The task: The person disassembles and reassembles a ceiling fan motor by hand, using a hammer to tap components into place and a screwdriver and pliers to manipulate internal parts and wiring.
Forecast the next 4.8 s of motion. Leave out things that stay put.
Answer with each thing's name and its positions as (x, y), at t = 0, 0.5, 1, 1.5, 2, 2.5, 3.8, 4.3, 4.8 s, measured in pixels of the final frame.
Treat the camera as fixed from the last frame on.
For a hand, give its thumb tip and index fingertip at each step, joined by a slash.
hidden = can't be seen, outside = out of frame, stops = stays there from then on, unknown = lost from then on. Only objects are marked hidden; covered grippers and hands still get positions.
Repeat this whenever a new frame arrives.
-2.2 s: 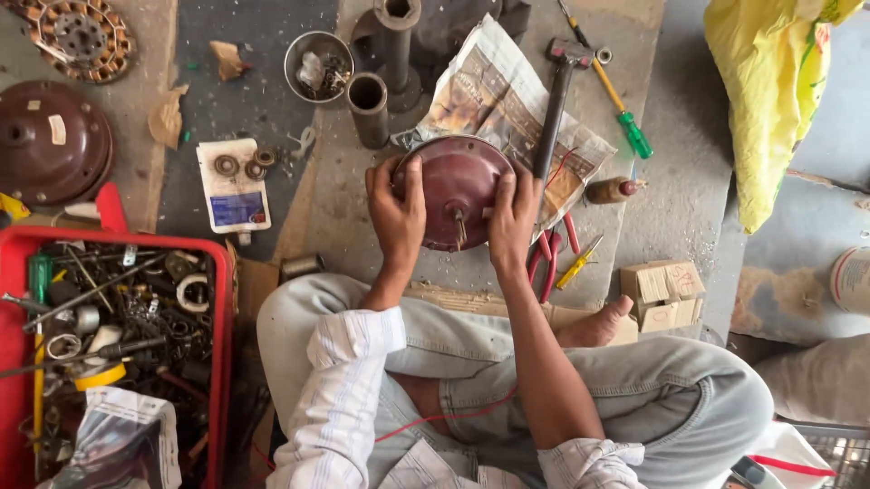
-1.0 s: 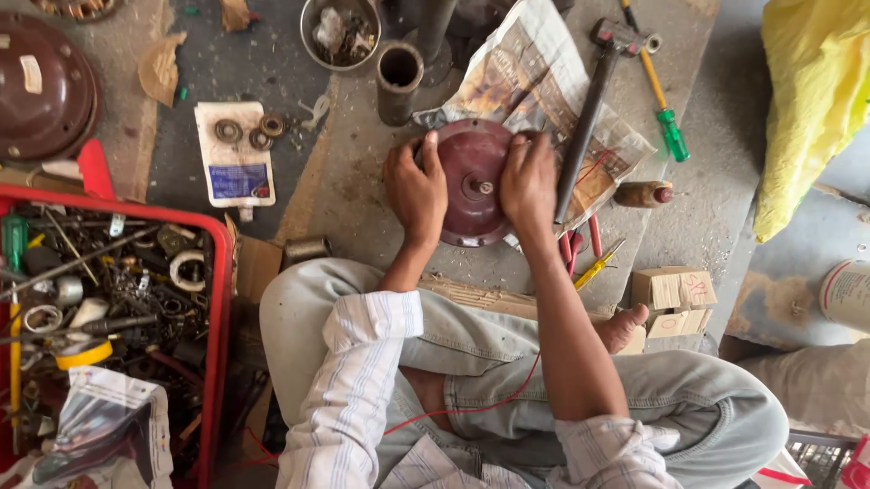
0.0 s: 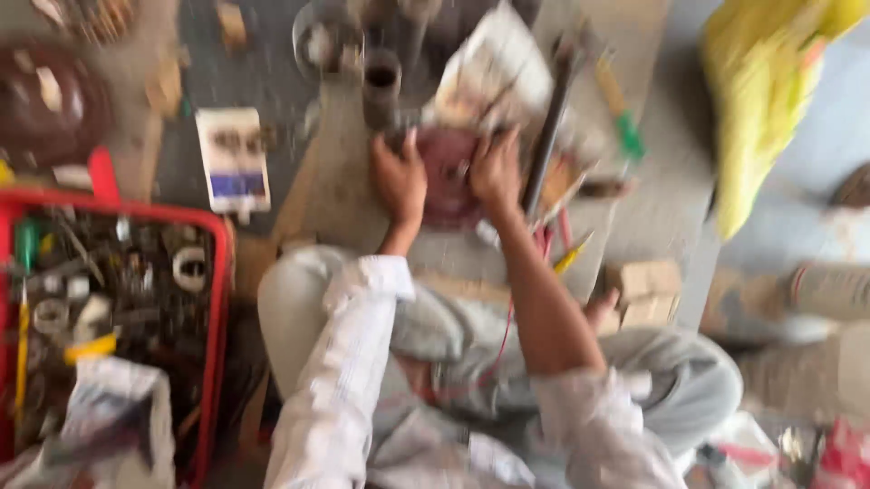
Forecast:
maroon ceiling fan motor with shaft: (447, 177) (455, 175) (457, 160) (456, 163) (455, 162) (458, 161) (458, 159) (464, 146) (462, 143)
metal-handled hammer: (552, 120) (552, 120) (552, 120) (552, 120) (552, 120) (552, 120) (598, 97) (635, 143) (549, 194)
left hand: (410, 131)/(388, 130) (419, 135)/(414, 132) (418, 117)/(416, 118) (421, 118)/(417, 120) (420, 116)/(417, 117) (422, 116)/(419, 117) (481, 172)/(472, 150) (476, 160)/(473, 145) (475, 162)/(474, 147)
right hand: (487, 138)/(502, 131) (503, 138)/(504, 141) (502, 119)/(504, 124) (471, 172)/(469, 159) (483, 167)/(475, 155) (482, 165)/(491, 157) (590, 101)/(593, 110) (609, 193)/(605, 173) (542, 239)/(564, 187)

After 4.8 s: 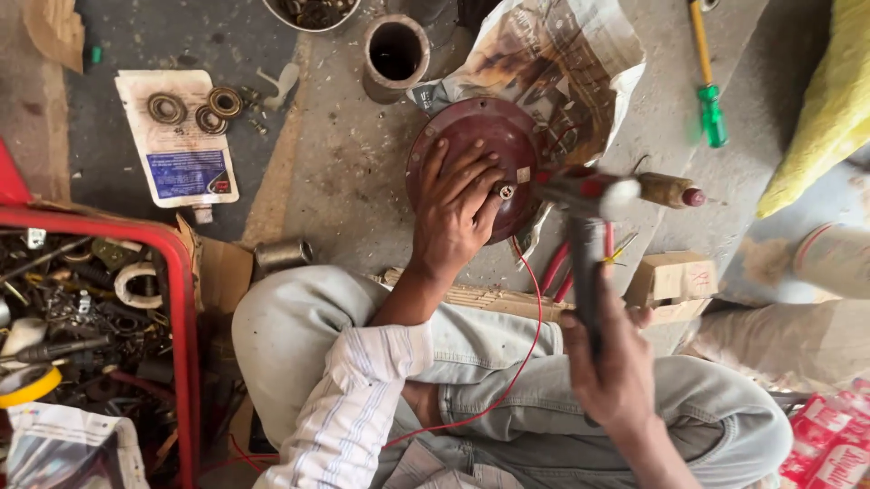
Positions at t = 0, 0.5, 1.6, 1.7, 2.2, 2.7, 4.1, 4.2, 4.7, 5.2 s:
maroon ceiling fan motor with shaft: (483, 166) (484, 178) (482, 193) (483, 199) (481, 177) (478, 179) (473, 194) (475, 198) (464, 183) (474, 177)
metal-handled hammer: (589, 258) (594, 297) (556, 267) (571, 243) (595, 157) (591, 189) stops
left hand: (497, 191)/(498, 173) (502, 193)/(497, 180) (498, 200)/(492, 184) (488, 212)/(489, 176) (430, 135)/(419, 123) (433, 130)/(423, 122) (435, 144)/(401, 146) (433, 157)/(403, 161) (423, 139)/(411, 140) (431, 131)/(420, 127)
right hand: (575, 318)/(612, 263) (559, 330)/(578, 304) (544, 285)/(576, 225) (555, 250)/(584, 195) (543, 182)/(548, 151) (536, 133)/(533, 128) (525, 145)/(556, 127) (530, 147)/(547, 137) (517, 145)/(529, 138) (534, 123)/(539, 120)

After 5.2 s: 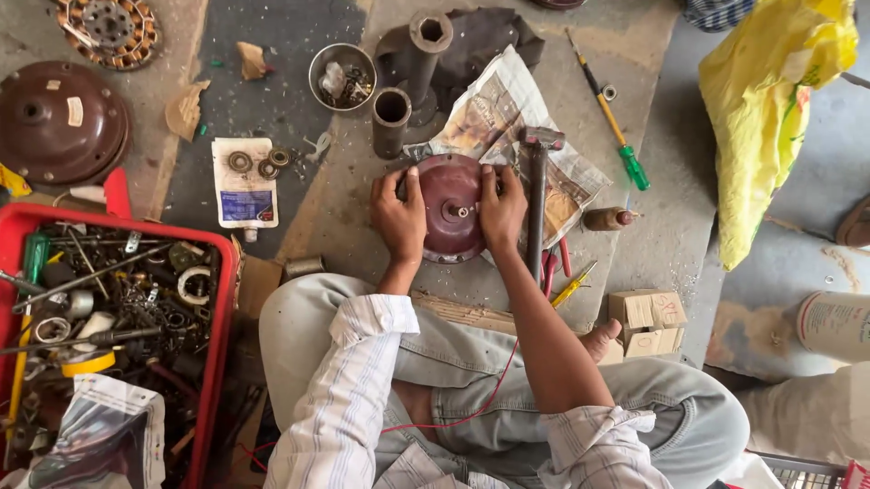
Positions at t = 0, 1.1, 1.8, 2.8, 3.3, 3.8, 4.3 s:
metal-handled hammer: (537, 201) (537, 201) (556, 201) (497, 278) (507, 262) (491, 293) (496, 276)
left hand: (413, 170)/(407, 172) (407, 163)/(401, 164) (448, 174)/(404, 160) (451, 175)/(398, 159) (444, 167)/(399, 168) (432, 183)/(388, 186) (425, 183)/(387, 180)
right hand: (489, 167)/(496, 169) (487, 176)/(496, 158) (548, 195)/(559, 181) (481, 278)/(501, 231) (486, 268)/(514, 227) (473, 270)/(495, 223) (478, 286)/(503, 244)

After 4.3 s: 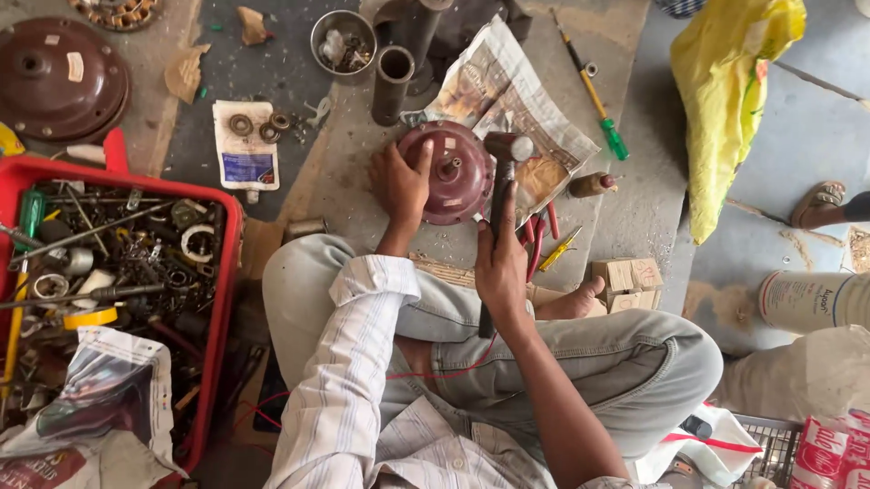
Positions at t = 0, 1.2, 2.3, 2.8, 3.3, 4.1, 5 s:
maroon ceiling fan motor with shaft: (444, 173) (443, 163) (454, 163) (447, 162) (455, 164) (482, 148) (490, 154)
metal-handled hammer: (498, 224) (498, 213) (527, 176) (531, 192) stops
left hand: (431, 144)/(394, 143) (423, 137)/(390, 135) (471, 176)/(445, 149) (463, 162)/(457, 148) (441, 138)/(411, 116) (478, 172)/(460, 125) (491, 181)/(479, 131)
right hand: (481, 232)/(504, 192) (484, 214)/(510, 169) (507, 202)/(505, 165) (491, 170)/(496, 156) (493, 173)/(504, 158) (507, 169)/(516, 158) (498, 187)/(483, 186)

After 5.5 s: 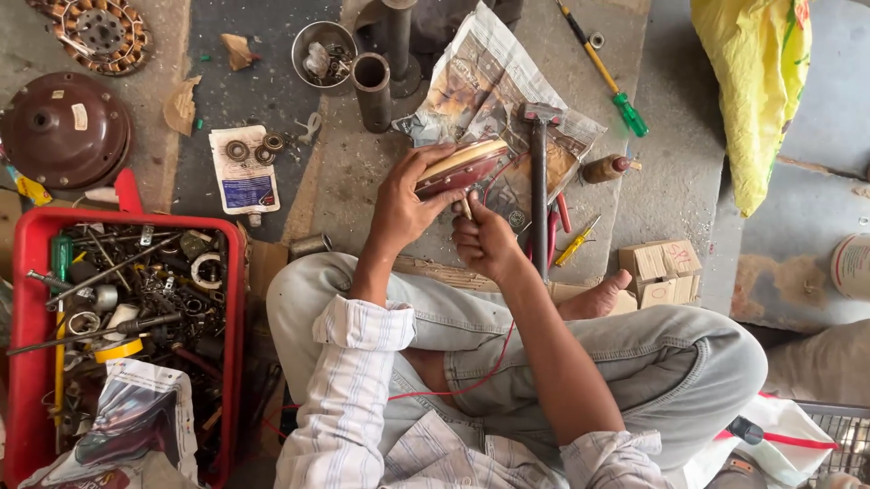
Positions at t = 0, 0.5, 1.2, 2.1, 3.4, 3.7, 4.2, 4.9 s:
maroon ceiling fan motor with shaft: (461, 168) (456, 161) (454, 159) (458, 164) (479, 158) (478, 160) (476, 162) (439, 224)
left hand: (462, 194)/(450, 146) (460, 184)/(443, 137) (457, 183)/(438, 148) (516, 129)/(481, 142) (446, 137)/(457, 144) (447, 137)/(458, 146) (443, 126)/(454, 136) (420, 145)/(415, 175)
right hand: (477, 190)/(460, 206) (465, 194)/(458, 211) (481, 187)/(463, 203) (453, 211)/(456, 210) (469, 210)/(467, 215) (481, 203)/(465, 218) (459, 211)/(478, 197) (437, 230)/(448, 227)

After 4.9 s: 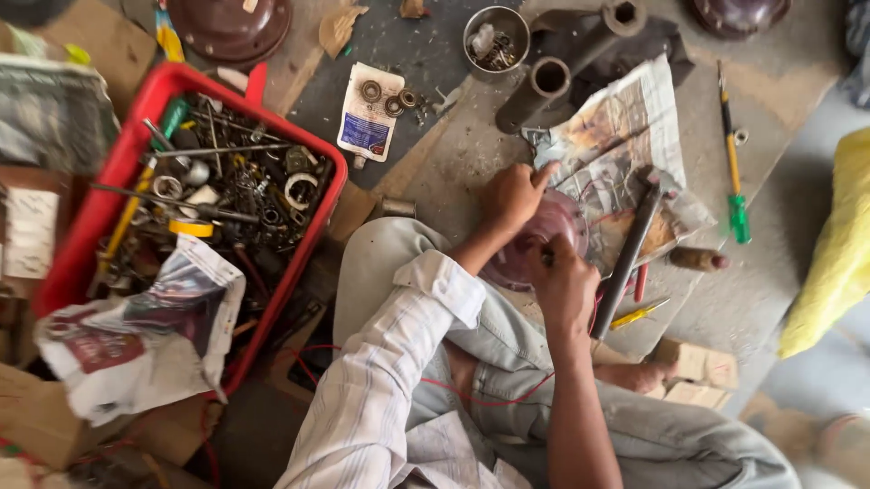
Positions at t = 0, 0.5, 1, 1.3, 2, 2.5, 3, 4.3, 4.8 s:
maroon ceiling fan motor with shaft: (536, 242) (523, 234) (554, 232) (542, 239) (552, 238) (549, 236) (549, 237) (543, 241) (528, 244)
left hand: (557, 165)/(529, 186) (553, 182)/(546, 181) (565, 182)/(561, 183) (558, 195)/(558, 188) (551, 194)/(554, 183) (551, 192)/(556, 182) (551, 192)/(557, 180) (549, 193)/(554, 180) (423, 92)/(423, 78)
right hand: (538, 247)/(547, 249) (523, 180)/(547, 183) (429, 118)/(419, 112) (558, 161)/(558, 142) (581, 210)/(580, 199) (580, 208)/(580, 198) (568, 202)/(584, 198) (567, 203)/(579, 205) (582, 217)/(584, 206)

